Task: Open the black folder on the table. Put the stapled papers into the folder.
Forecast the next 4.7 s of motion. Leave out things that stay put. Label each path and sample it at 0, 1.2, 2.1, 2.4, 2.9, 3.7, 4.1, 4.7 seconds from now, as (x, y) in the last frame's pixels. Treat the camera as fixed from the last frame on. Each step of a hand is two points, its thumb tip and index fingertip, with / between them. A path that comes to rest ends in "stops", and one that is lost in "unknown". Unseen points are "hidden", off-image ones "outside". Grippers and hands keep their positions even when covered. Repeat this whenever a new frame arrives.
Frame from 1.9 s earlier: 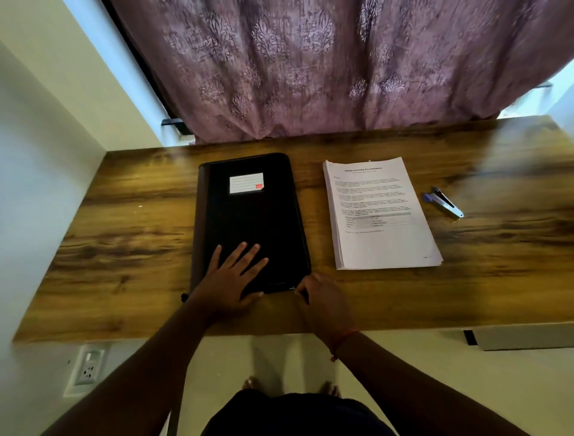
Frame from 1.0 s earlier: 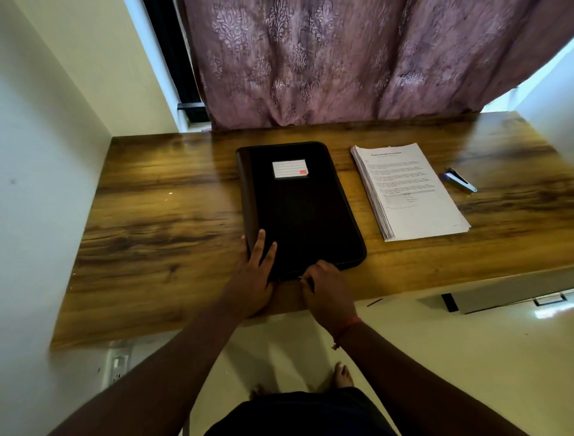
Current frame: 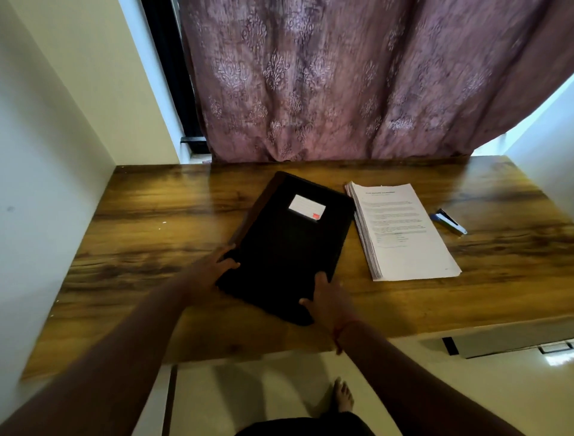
black zip folder: (289, 245) (280, 264) (278, 212) (275, 221) (278, 236) (276, 241) stops
left hand: (225, 286)/(234, 262) (228, 283)/(207, 274) (187, 164)/(200, 165) (209, 186)/(207, 179) (209, 212)/(198, 214) (324, 260)/(317, 247) (332, 243)/(333, 250) (342, 252)/(334, 257)
right hand: (300, 301)/(311, 281) (336, 282)/(332, 253) (352, 140)/(344, 147) (327, 172)/(326, 170) (327, 199)/(334, 192) (342, 246)/(348, 246) (343, 246)/(345, 245) (350, 259)/(347, 264)

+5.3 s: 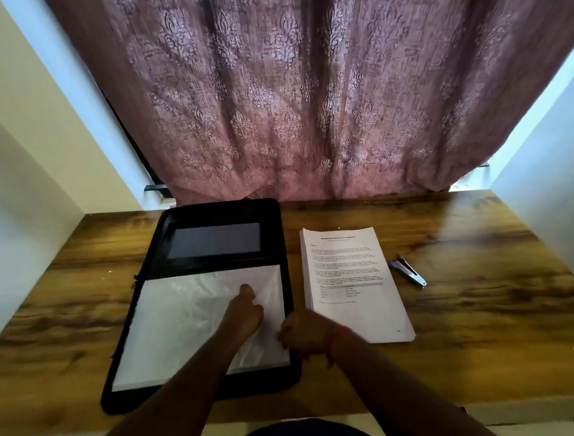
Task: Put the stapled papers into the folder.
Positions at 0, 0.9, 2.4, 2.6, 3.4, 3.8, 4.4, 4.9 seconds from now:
bunch of stapled printed papers: (353, 282) (350, 286) (281, 274) (283, 281) (359, 248) (361, 257) (363, 286) (345, 317)
left hand: (256, 307)/(255, 298) (321, 287)/(313, 282) (253, 288)/(256, 278) (265, 294)/(261, 278) (287, 310)/(273, 300) (271, 324)/(269, 319) (261, 308)/(262, 317) (258, 314)/(258, 328)
right hand: (278, 329)/(285, 338) (387, 285)/(389, 279) (329, 285)/(316, 286) (302, 304)/(300, 298) (390, 280)/(386, 271) (397, 281)/(392, 272) (411, 302)/(396, 289) (393, 328)/(387, 322)

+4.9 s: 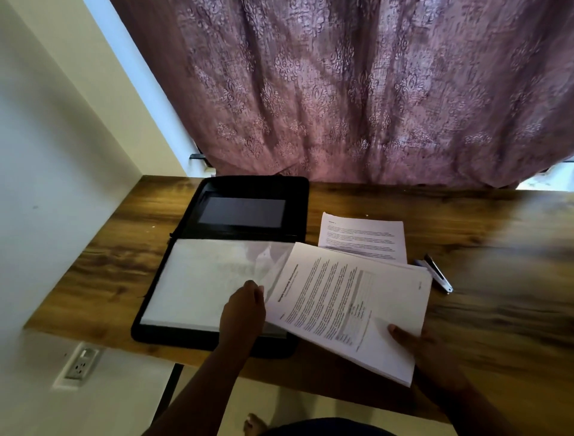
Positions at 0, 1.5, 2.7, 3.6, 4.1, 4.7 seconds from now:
bunch of stapled printed papers: (348, 306) (358, 298) (357, 297) (355, 290) (350, 273) (351, 274)
left hand: (260, 285)/(258, 298) (274, 309)/(270, 306) (277, 307)/(272, 305) (280, 251)/(276, 243) (286, 245)/(284, 242) (291, 249)/(289, 246)
right hand: (391, 327)/(388, 319) (403, 319)/(400, 308) (402, 313)/(396, 300) (402, 306)/(393, 298) (394, 296)/(376, 288) (397, 297)/(390, 288)

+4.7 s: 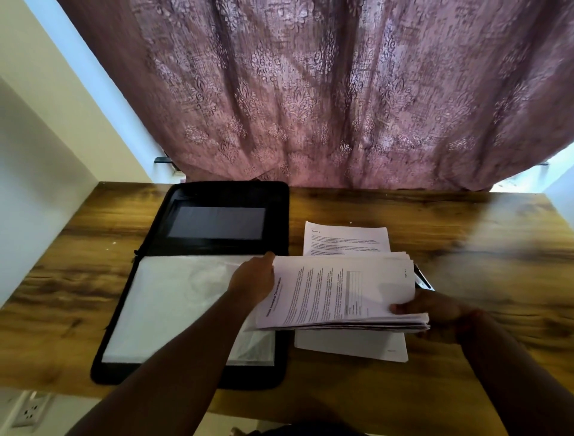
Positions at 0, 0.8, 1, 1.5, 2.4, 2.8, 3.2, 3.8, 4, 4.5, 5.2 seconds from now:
bunch of stapled printed papers: (341, 292) (336, 295) (329, 302) (338, 297) (314, 302) (318, 304) (325, 314) (329, 312) (321, 313) (293, 311) (229, 303)
left hand: (274, 264)/(272, 260) (270, 266)/(265, 259) (269, 277)/(265, 264) (259, 275)/(256, 272) (260, 332)/(252, 310) (256, 338)/(246, 325) (239, 341)/(235, 335) (263, 342)/(253, 324) (265, 339)/(258, 322) (272, 339)/(265, 319) (263, 343)/(261, 335)
right hand: (391, 318)/(380, 304) (384, 325)/(379, 328) (373, 308)/(367, 298) (391, 307)/(383, 295) (356, 280)/(354, 275) (365, 281)/(363, 270) (377, 300)/(375, 291) (379, 294)/(375, 286) (371, 290)/(365, 283) (354, 304)/(347, 299) (294, 312)/(288, 307)

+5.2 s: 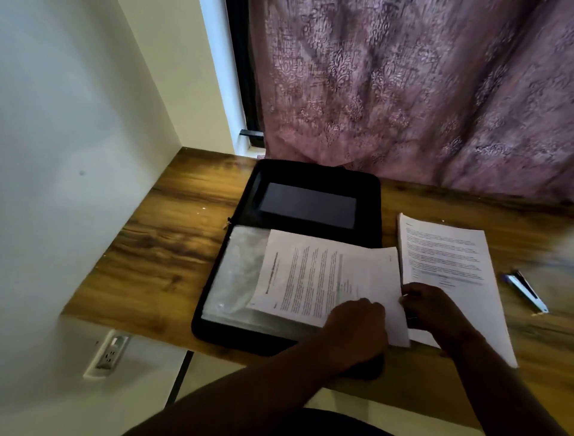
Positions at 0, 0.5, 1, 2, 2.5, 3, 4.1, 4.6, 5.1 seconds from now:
bunch of stapled printed papers: (327, 283) (306, 282) (283, 280) (287, 273) (300, 205) (306, 205) (301, 206) stops
bunch of stapled printed papers: (453, 280) (453, 280) (453, 280) (453, 280) (453, 280) (453, 280) (453, 280) (453, 280) (459, 293)
left hand: (377, 327)/(371, 319) (369, 340)/(368, 321) (368, 353)/(369, 325) (205, 311)/(219, 289) (232, 181)/(233, 183) (259, 206)/(255, 195) (338, 334)/(332, 314) (414, 291)/(402, 283) (430, 297)/(417, 292)
right hand: (402, 301)/(394, 296) (380, 296)/(379, 291) (364, 287)/(353, 288) (375, 319)/(366, 306) (373, 224)/(374, 210) (349, 214)/(363, 197) (375, 308)/(378, 293) (489, 324)/(498, 320) (503, 320)/(500, 308)

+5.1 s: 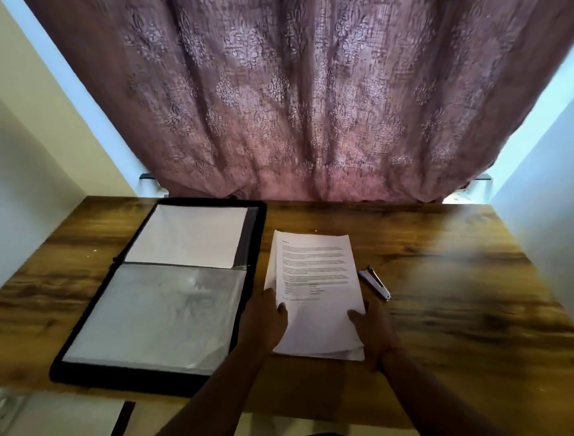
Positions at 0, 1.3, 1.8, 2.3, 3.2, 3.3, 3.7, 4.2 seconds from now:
bunch of stapled printed papers: (316, 292) (283, 308) (267, 281) (282, 283) (302, 270) (301, 268) (297, 285) (300, 303)
left hand: (283, 300)/(276, 298) (249, 313)/(258, 302) (244, 290)/(246, 277) (267, 296)/(268, 286) (228, 333)/(220, 333) (223, 331)/(219, 337) (222, 332)/(220, 321) (209, 336)/(209, 339)
right hand: (351, 311)/(353, 301) (322, 311)/(321, 305) (327, 301)/(326, 311) (300, 308)/(301, 303) (321, 304)/(323, 289) (320, 305)/(322, 291) (307, 329)/(311, 318) (304, 356)/(308, 342)

